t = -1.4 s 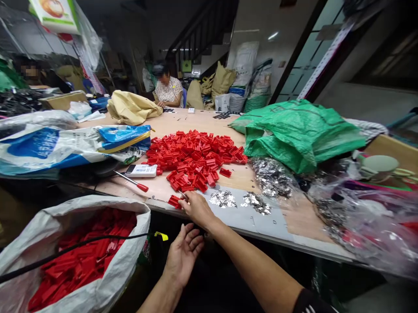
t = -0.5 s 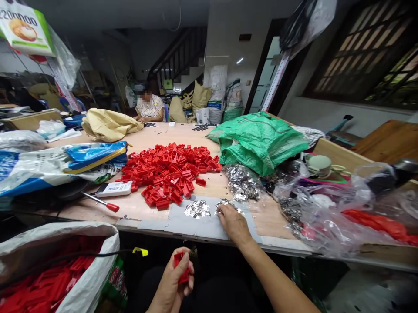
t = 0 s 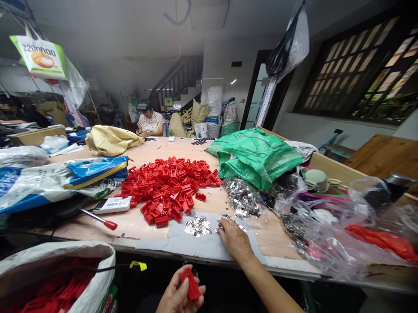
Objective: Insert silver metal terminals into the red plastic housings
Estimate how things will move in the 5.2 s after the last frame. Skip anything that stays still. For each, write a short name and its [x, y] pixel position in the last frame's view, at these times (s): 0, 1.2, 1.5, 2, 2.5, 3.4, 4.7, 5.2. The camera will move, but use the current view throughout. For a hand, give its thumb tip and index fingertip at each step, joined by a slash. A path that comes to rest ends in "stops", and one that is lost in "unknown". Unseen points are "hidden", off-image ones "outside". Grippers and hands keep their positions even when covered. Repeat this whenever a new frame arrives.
red plastic housing: [190, 284] [185, 258] [186, 258] [186, 258] [187, 260] [187, 261] [194, 286] [185, 268]
small yellow-handled screwdriver: [221, 225] [203, 253] [204, 254] [206, 250] [206, 250] [210, 246] [208, 276] [214, 242]
silver metal terminal: hidden [193, 251] [193, 252] [192, 257] [193, 256] [195, 259] hidden hidden
left hand: [189, 276]/[188, 267] [191, 263]/[187, 245] [193, 265]/[188, 247] [192, 263]/[187, 244] [191, 264]/[190, 247] [193, 266]/[189, 249] [202, 296]/[198, 274] [192, 271]/[186, 260]
right hand: [222, 228]/[219, 226] [195, 252]/[193, 255] [197, 254]/[194, 257] [199, 250]/[197, 253] [195, 252]/[199, 260] [198, 251]/[203, 256] [203, 282]/[203, 279] [201, 241]/[204, 244]

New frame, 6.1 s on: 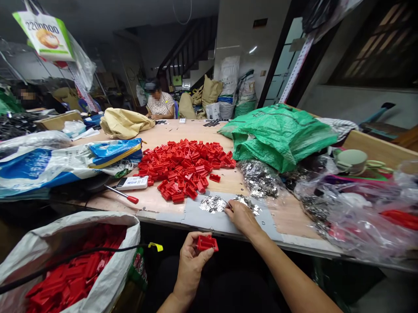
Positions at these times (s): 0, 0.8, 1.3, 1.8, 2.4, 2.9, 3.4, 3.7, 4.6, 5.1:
red plastic housing: [207, 243] [204, 230] [209, 233] [209, 229] [206, 219] stops
small yellow-handled screwdriver: [231, 208] [226, 220] [223, 226] [229, 225] [224, 225] [222, 226] [214, 225] [215, 225] [214, 223] [218, 225]
silver metal terminal: [225, 210] [217, 224] [214, 227] [218, 229] [211, 222] [211, 223] hidden hidden hidden hidden
left hand: [212, 247]/[207, 237] [212, 234]/[206, 223] [215, 236]/[213, 225] [213, 235]/[209, 219] [210, 225]/[212, 209] [211, 226]/[213, 210] [211, 225]/[213, 213] stops
right hand: [227, 209]/[227, 211] [219, 220]/[219, 223] [215, 225]/[215, 224] [220, 224]/[219, 223] [219, 225]/[216, 225] [220, 225]/[215, 227] [219, 225]/[215, 228] [219, 226]/[215, 229] [216, 224]/[213, 225] [220, 225]/[216, 225]

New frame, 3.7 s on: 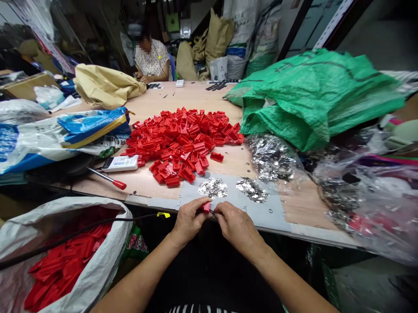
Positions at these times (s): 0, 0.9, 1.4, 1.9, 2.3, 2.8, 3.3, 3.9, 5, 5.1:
right hand: [219, 214]/[214, 216] [216, 211]/[212, 212] [220, 212]/[216, 212] [219, 211]/[213, 210] [220, 212]/[212, 209] [220, 210]/[214, 210] [220, 211]/[213, 208] [221, 212]/[211, 209] stops

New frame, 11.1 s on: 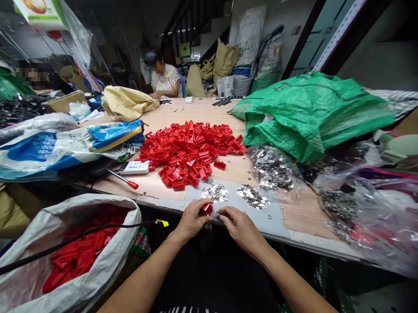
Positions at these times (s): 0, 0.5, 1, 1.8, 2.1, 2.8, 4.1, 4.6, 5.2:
red plastic housing: [206, 209] [205, 209] [205, 219] [198, 226] [196, 224] [196, 228] [98, 223] hidden hidden
small yellow-handled screwdriver: [222, 216] [224, 217] [218, 224] [212, 224] [209, 223] [207, 224] [125, 207] [164, 214] [205, 222]
red plastic housing: [194, 181] [194, 181] [194, 181] [194, 181] [194, 181] [194, 181] [194, 181] [195, 181] [192, 220]
left hand: [213, 217]/[214, 203] [215, 218]/[211, 206] [201, 208]/[204, 211] [193, 212]/[200, 222] [190, 211]/[198, 219] [191, 213]/[200, 220] [177, 217]/[186, 215] [183, 221]/[188, 223] [195, 218]/[193, 208]
right hand: [223, 215]/[217, 215] [224, 219]/[218, 217] [219, 222]/[212, 204] [209, 227]/[201, 218] [208, 228]/[199, 214] [206, 220]/[199, 221] [115, 219]/[120, 198] [196, 191]/[192, 184] [201, 227]/[195, 221]

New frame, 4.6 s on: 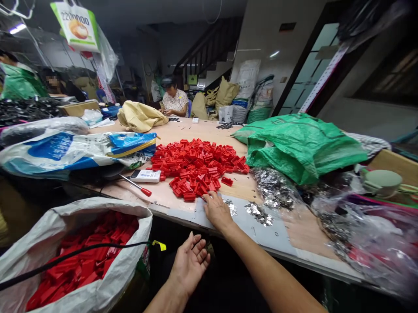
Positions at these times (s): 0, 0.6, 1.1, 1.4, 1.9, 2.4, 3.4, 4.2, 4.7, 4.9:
small yellow-handled screwdriver: [185, 221] [220, 233] [240, 207] [236, 204] [237, 206] [250, 207] [264, 223] [251, 226] [236, 239] [237, 239]
red plastic housing: [204, 195] [207, 231] [212, 234] [211, 232] [211, 232] [216, 234] [217, 238] [219, 233] [223, 238] [221, 239]
silver metal terminal: hidden hidden hidden hidden hidden hidden [252, 221] [239, 227] [228, 236] [226, 235]
left hand: [195, 233]/[198, 236] [211, 229]/[206, 220] [217, 235]/[210, 229] [217, 237]/[209, 226] [219, 239]/[211, 226] [224, 240]/[216, 227] [224, 243]/[217, 231] [225, 238]/[218, 223] [228, 244]/[227, 228] [227, 244]/[224, 228]
right hand: [206, 204]/[202, 197] [217, 238]/[210, 232] [240, 209]/[236, 207] [236, 206]/[234, 207] [237, 208]/[235, 205] [246, 207]/[242, 204] [257, 223]/[252, 223] [242, 225]/[242, 228] [234, 239]/[226, 237] [231, 238]/[224, 241]

